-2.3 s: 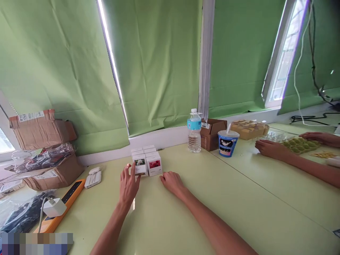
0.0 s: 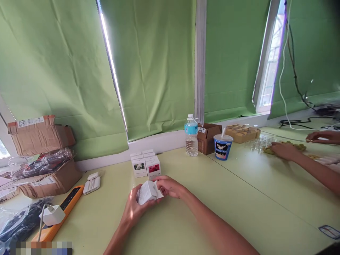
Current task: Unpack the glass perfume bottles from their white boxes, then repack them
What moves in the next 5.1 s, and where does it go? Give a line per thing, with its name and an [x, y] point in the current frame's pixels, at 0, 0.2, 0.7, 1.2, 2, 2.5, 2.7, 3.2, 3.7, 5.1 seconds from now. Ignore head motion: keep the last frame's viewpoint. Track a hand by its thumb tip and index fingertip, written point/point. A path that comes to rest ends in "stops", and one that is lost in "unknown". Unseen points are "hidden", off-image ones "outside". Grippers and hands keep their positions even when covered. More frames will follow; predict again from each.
white perfume box with yellow flower picture: [148, 192] [147, 193] [144, 196] [143, 197] [147, 200] [148, 200] [148, 200] [146, 197] [141, 191] [128, 197]
round glass perfume bottle: hidden hidden hidden hidden hidden hidden hidden hidden [155, 188] [151, 195]
gold perfume cap: hidden hidden hidden hidden hidden hidden hidden hidden [163, 181] [182, 170]
left hand: [153, 201]/[145, 187] [151, 202]/[143, 187] [151, 204]/[148, 188] [149, 204]/[146, 186] [153, 213]/[151, 193] [153, 215]/[149, 193] [153, 215]/[148, 193] [150, 211]/[146, 192] [142, 202]/[137, 190] [153, 199]/[150, 194]
right hand: [156, 190]/[152, 184] [156, 188]/[156, 183] [150, 192]/[150, 195] [152, 194]/[150, 193] [154, 201]/[153, 201] [153, 203]/[152, 204] [153, 203]/[152, 205] [152, 199]/[153, 197] [161, 183]/[163, 184] [184, 174]/[181, 171]

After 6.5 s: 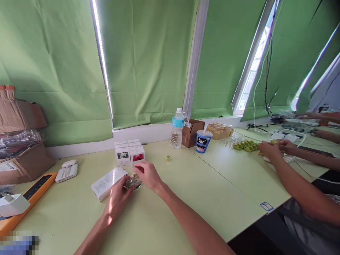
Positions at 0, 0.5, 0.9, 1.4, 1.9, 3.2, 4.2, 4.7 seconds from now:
round glass perfume bottle: [133, 183] [133, 183] [133, 182] [134, 181] [137, 178] [164, 153] [161, 150] [161, 150]
small gold spray nozzle: [133, 175] [163, 160] stops
right hand: [134, 169]/[133, 171] [165, 161]/[162, 160] [165, 160]/[162, 157] [134, 183]/[134, 172] [135, 180]/[137, 173] [164, 152]/[166, 148] [167, 155]/[169, 153] [166, 158]/[167, 156]

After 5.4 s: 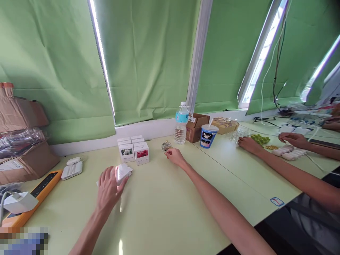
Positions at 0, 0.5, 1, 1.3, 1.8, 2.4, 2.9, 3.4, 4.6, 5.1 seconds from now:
white perfume box with yellow flower picture: [120, 174] [135, 177] [135, 178] [134, 187] [134, 187] [134, 187] [135, 184] [132, 183] hidden [104, 142]
white folded cardboard insert: hidden [146, 170] [156, 151] [152, 155] [136, 170] [70, 178] [65, 184] stops
left hand: [126, 178]/[120, 169] [134, 186]/[130, 168] [138, 185]/[129, 168] [142, 185]/[142, 174] [127, 174]/[128, 163] [73, 189]/[53, 180] [68, 192]/[52, 194] [120, 176]/[116, 169] unknown
right hand: [165, 154]/[165, 155] [146, 176]/[149, 176] [164, 148]/[166, 152] [162, 149]/[162, 152] [156, 152]/[148, 155] [144, 172]/[141, 174] [143, 177]/[144, 171] [140, 178]/[141, 177] [139, 187]/[133, 188] [142, 181]/[137, 182]

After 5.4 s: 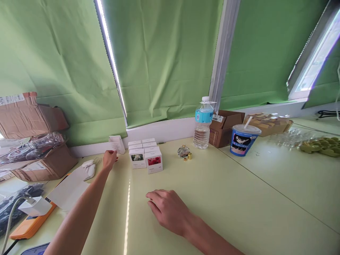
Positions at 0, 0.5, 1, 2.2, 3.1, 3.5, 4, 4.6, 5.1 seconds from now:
white perfume box with red flower picture: [154, 161] [154, 161] [157, 177] [151, 206] [142, 203] [143, 205] [141, 206] [142, 206] [146, 205]
left hand: [118, 151]/[116, 150] [151, 168]/[147, 152] [155, 183]/[156, 178] unknown
right hand: [153, 202]/[148, 203] [157, 200]/[155, 201] [165, 181]/[167, 188] [161, 200]/[157, 184] [155, 195]/[155, 203] [155, 192]/[156, 202] [153, 195]/[160, 214] [155, 208]/[156, 205] [159, 206]/[161, 205]

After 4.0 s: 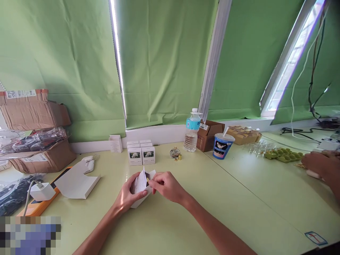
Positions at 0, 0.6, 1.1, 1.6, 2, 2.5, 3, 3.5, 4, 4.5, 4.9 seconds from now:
white perfume box with red flower picture: [140, 187] [141, 187] [144, 188] [144, 189] [145, 191] [144, 191] [145, 185] [145, 183] [135, 180] [130, 181] [130, 181]
round glass perfume bottle with gold cap: hidden hidden hidden hidden hidden hidden [160, 178] [160, 177] [160, 172] [163, 183] [156, 186]
left hand: [146, 191]/[143, 174] [146, 194]/[144, 174] [149, 198]/[147, 178] [149, 201]/[148, 181] [150, 202]/[147, 182] [149, 202]/[147, 182] [146, 199]/[145, 177] [149, 198]/[145, 173] [143, 189]/[140, 172] [165, 193]/[160, 177] [158, 191]/[159, 190]
right hand: [150, 178]/[155, 193] [151, 188]/[152, 187] [153, 189]/[155, 189] [152, 193]/[148, 191] [151, 194]/[147, 194] [150, 194]/[146, 192] [154, 185]/[151, 182] [155, 183]/[154, 180] [164, 170]/[166, 173] [166, 176]/[171, 179] [159, 180]/[160, 182]

